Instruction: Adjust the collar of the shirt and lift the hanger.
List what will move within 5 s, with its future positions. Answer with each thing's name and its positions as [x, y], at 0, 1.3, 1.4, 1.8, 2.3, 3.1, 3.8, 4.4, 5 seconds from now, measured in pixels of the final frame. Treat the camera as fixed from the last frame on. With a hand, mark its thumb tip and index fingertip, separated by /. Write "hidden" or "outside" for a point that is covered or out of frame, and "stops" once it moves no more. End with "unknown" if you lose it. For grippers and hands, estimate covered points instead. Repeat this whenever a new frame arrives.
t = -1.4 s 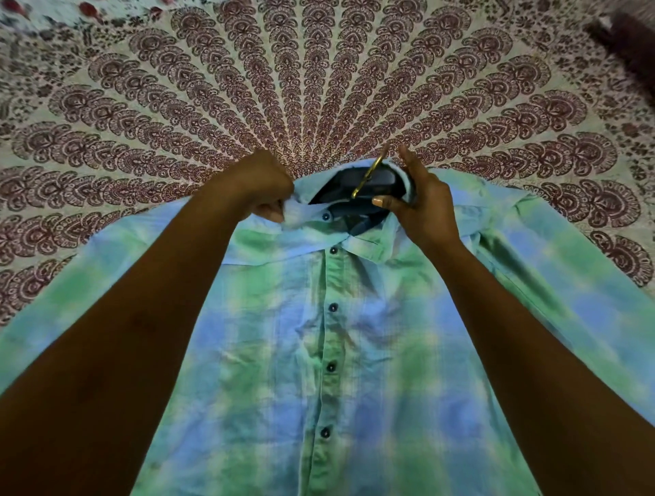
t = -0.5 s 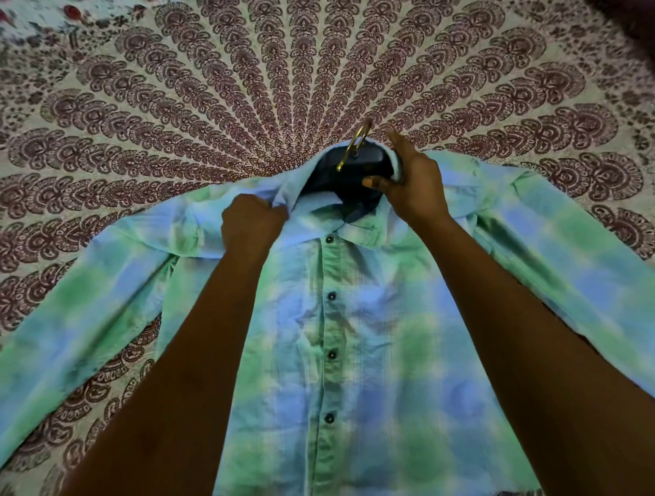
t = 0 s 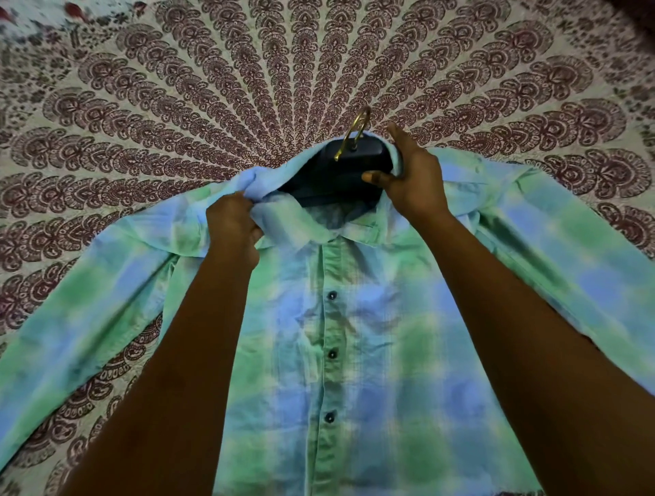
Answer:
blue and green plaid shirt: [334, 332] [333, 333] [332, 334] [333, 328] [330, 319] hidden hidden hidden hidden
black hanger with gold hook: [353, 162] [351, 143] [351, 143] [351, 142] [352, 86] hidden hidden hidden hidden
left hand: [250, 202]/[255, 187] [268, 212]/[251, 186] [289, 205]/[276, 162] [302, 181]/[286, 164] [281, 136]/[257, 129] unknown
right hand: [365, 172]/[393, 122] [360, 157]/[389, 120] [359, 157]/[390, 119] [389, 168]/[405, 126] [407, 133]/[423, 116] unknown

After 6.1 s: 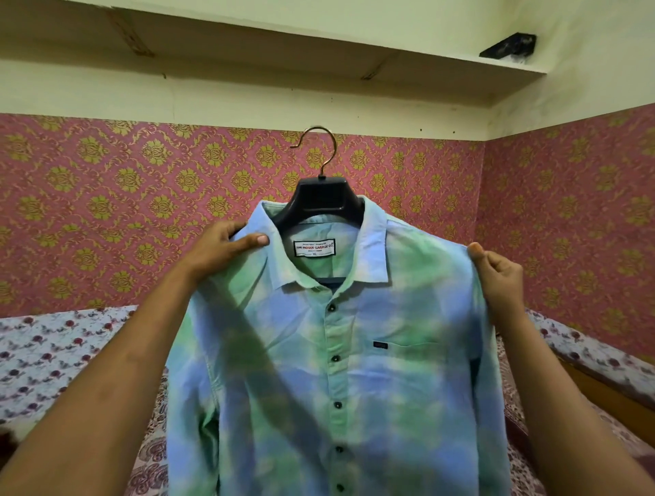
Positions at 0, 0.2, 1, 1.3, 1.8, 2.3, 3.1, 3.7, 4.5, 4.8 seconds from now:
blue and green plaid shirt: [336, 368] [342, 369] [372, 392] [373, 397] [372, 402] [366, 403] [407, 418] outside hidden hidden
black hanger with gold hook: [322, 196] [330, 195] [376, 220] [390, 221] [381, 231] [387, 229] [445, 222] outside hidden hidden
left hand: [271, 238]/[257, 247] [276, 237]/[263, 244] [251, 302]/[256, 283] [234, 281]/[236, 288] [255, 265]/[257, 253] [325, 268]/[300, 270] [372, 261]/[344, 266] outside/[627, 334] unknown
right hand: [471, 247]/[476, 276] [469, 231]/[465, 233] [400, 248]/[443, 266] [413, 253]/[456, 273] [406, 260]/[452, 275] [415, 267]/[444, 271] [484, 269]/[535, 286] unknown

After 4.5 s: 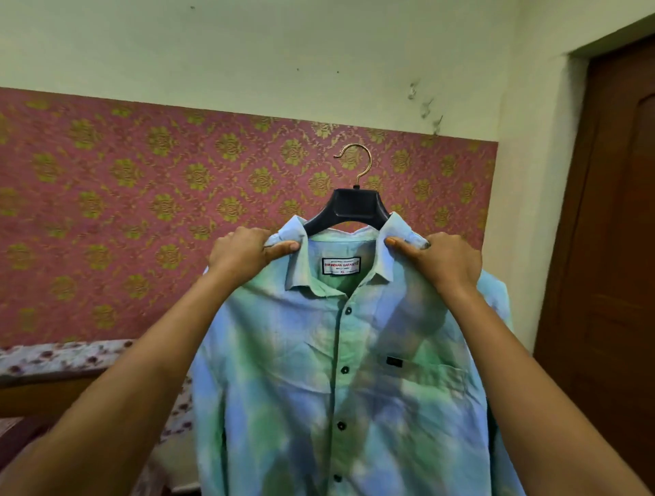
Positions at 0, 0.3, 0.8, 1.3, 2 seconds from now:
blue and green plaid shirt: [345, 378] [385, 318] [399, 245] [402, 203] [397, 163]
black hanger with gold hook: [355, 205] [398, 197] [410, 169] [415, 139] [415, 103]
left hand: [301, 247]/[267, 250] [354, 225]/[322, 230] [379, 189]/[358, 192] [388, 153]/[375, 157] [393, 109]/[375, 110]
right hand: [389, 240]/[428, 255] [423, 225]/[451, 240] [424, 188]/[445, 200] [425, 156]/[439, 165] [426, 115]/[438, 122]

